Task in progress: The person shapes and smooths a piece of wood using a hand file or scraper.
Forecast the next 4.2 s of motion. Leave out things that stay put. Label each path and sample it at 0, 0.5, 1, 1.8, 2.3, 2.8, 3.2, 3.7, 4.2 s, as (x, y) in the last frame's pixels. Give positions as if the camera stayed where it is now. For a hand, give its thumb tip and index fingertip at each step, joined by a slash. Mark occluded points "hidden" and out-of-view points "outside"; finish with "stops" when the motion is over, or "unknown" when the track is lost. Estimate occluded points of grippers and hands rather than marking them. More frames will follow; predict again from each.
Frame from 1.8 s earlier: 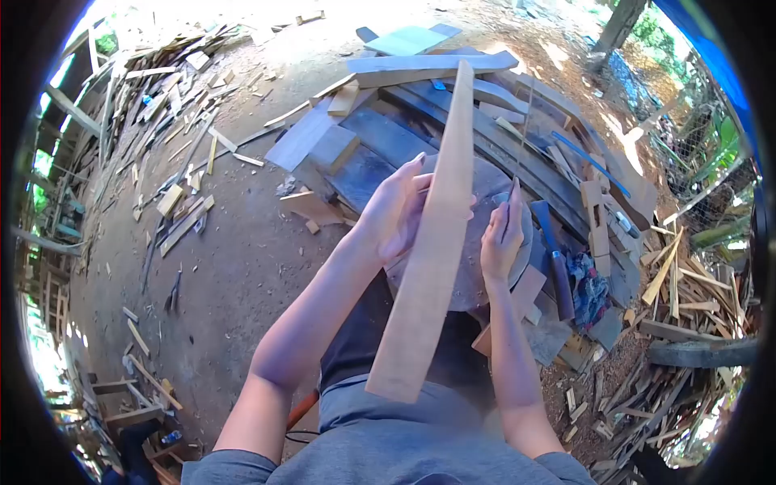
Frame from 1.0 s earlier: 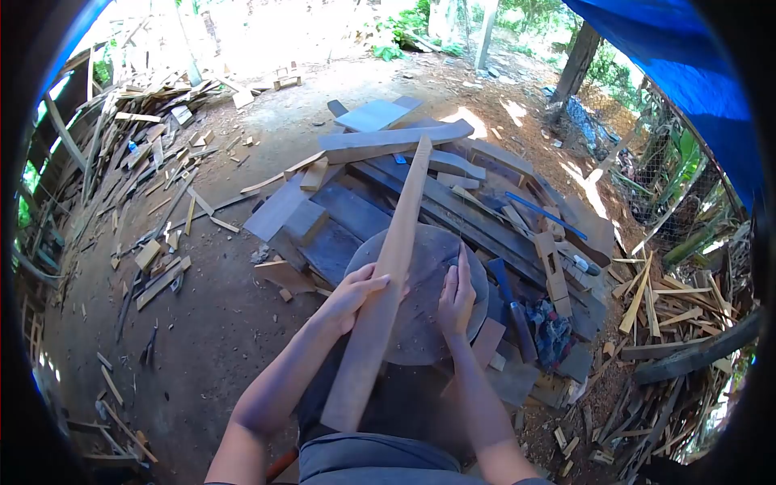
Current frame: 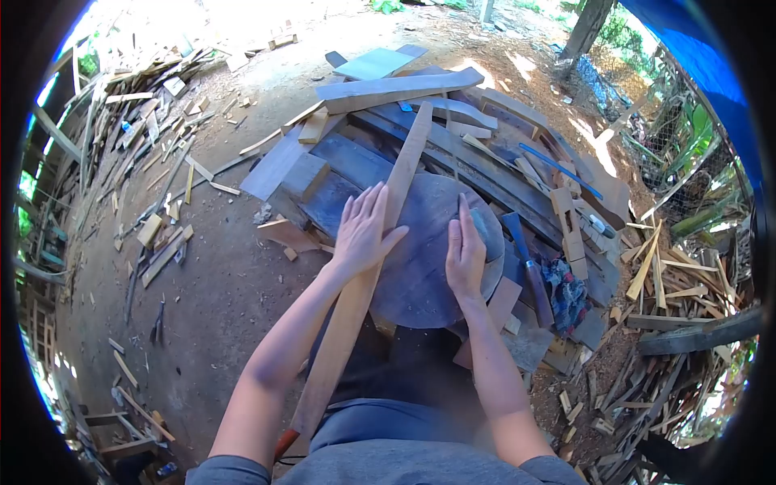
thin blue hacksaw blade scraper: (456, 167) (401, 175) (400, 148) (398, 149) (400, 142) (405, 142) (408, 155) stops
left hand: (398, 224)/(382, 185) (410, 226)/(392, 188) (412, 216)/(395, 183) stops
right hand: (455, 221)/(463, 195) (425, 217)/(422, 198) (428, 188)/(421, 168) (427, 190)/(421, 170) (425, 181)/(420, 160) (430, 182)/(424, 162) (435, 203)/(428, 179) stops

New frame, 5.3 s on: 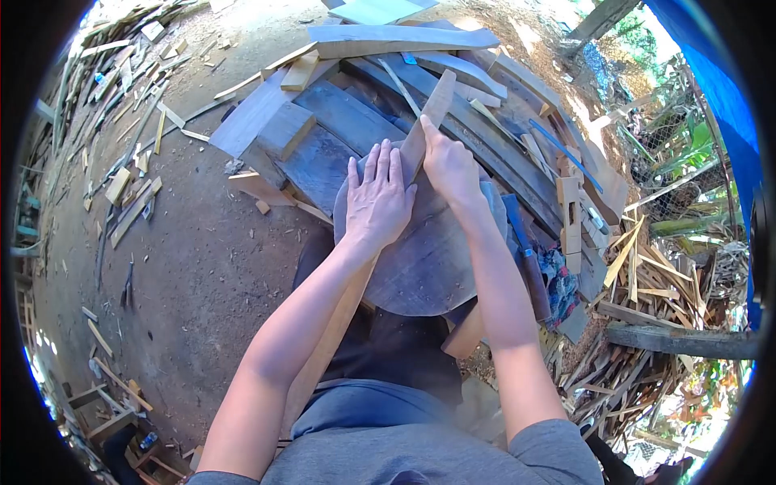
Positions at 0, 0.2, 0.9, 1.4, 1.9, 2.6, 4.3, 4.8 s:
thin blue hacksaw blade scraper: (407, 96) (406, 112) (401, 115) (398, 121) (396, 126) (405, 103) (420, 122) (418, 113)
right hand: (432, 144)/(428, 117) (432, 170)/(426, 140) (428, 175)/(424, 144) (427, 183)/(421, 151) (425, 187)/(418, 155) (431, 158)/(426, 125) (449, 176)/(441, 150) (445, 168)/(439, 142)

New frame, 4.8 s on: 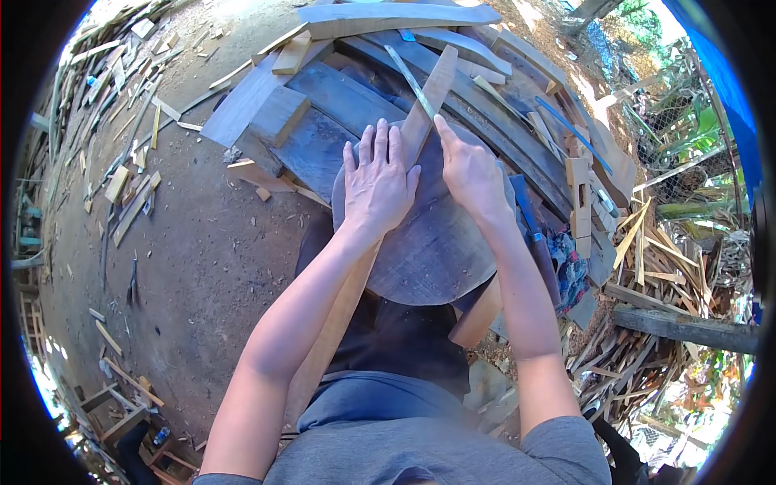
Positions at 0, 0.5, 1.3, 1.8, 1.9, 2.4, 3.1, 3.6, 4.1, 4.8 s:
thin blue hacksaw blade scraper: (418, 91) (417, 87) (426, 67) (432, 63) (429, 77) (431, 72) (442, 48) (444, 49) (445, 46) (444, 42)
right hand: (449, 149)/(441, 120) (449, 145)/(439, 119) (449, 115)/(443, 92) (454, 109)/(448, 86) (457, 136)/(449, 111) (459, 122)/(452, 102) (459, 83)/(453, 70) (460, 85)/(454, 67) (461, 79)/(456, 67) (455, 73)/(452, 61)

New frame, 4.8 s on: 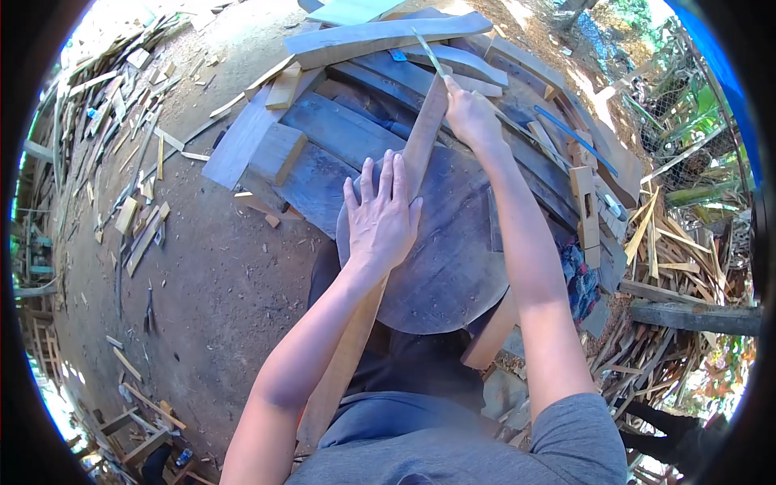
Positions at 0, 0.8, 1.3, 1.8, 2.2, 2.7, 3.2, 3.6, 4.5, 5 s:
thin blue hacksaw blade scraper: (435, 61) (431, 65) (434, 65) (439, 59) (429, 73) (427, 74) (426, 71) (428, 74) (436, 67) (435, 66)
right hand: (450, 92)/(445, 79) (453, 101)/(445, 84) (453, 100)/(448, 84) (453, 92)/(452, 78) (455, 118)/(449, 101) (458, 124)/(448, 102) (459, 114)/(446, 92) (464, 121)/(453, 99) (457, 106)/(449, 85) (457, 106)/(446, 84)

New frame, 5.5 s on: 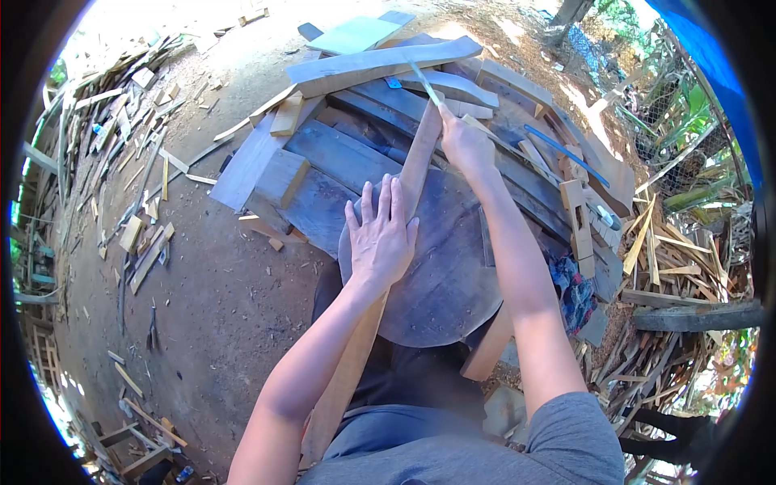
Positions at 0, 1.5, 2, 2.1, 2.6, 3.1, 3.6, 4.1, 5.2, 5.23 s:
long tapered wooden piece: hidden hidden (379, 264) (377, 262) (383, 275) (396, 266) stops
thin blue hacksaw blade scraper: (430, 91) (429, 84) (430, 85) (421, 102) (440, 115) (453, 106) (455, 87) (479, 96) (453, 80) (455, 80)
right hand: (448, 125)/(440, 107) (446, 117)/(441, 100) (447, 122)/(441, 102) (447, 149)/(439, 125) (462, 164)/(456, 140) (479, 164)/(470, 134) (472, 137)/(467, 114) (492, 157)/(488, 122) (474, 118)/(464, 97) (472, 117)/(463, 95)

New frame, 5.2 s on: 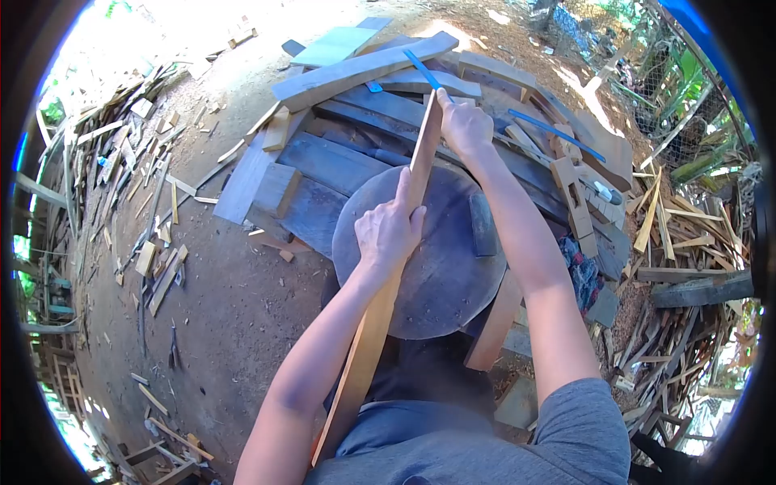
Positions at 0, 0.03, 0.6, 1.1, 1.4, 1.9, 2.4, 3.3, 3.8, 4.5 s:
thin blue hacksaw blade scraper: (427, 75) (429, 75) (422, 93) (433, 81) (449, 94) (429, 94) (423, 88) (415, 98) (419, 94) (424, 75)
right hand: (452, 110)/(440, 90) (450, 109)/(439, 89) (454, 137)/(443, 118) (456, 124)/(447, 99) (473, 141)/(464, 116) (455, 136)/(443, 114) (444, 120)/(434, 101) (449, 139)/(436, 118) (449, 137)/(438, 115) (442, 106)/(436, 90)

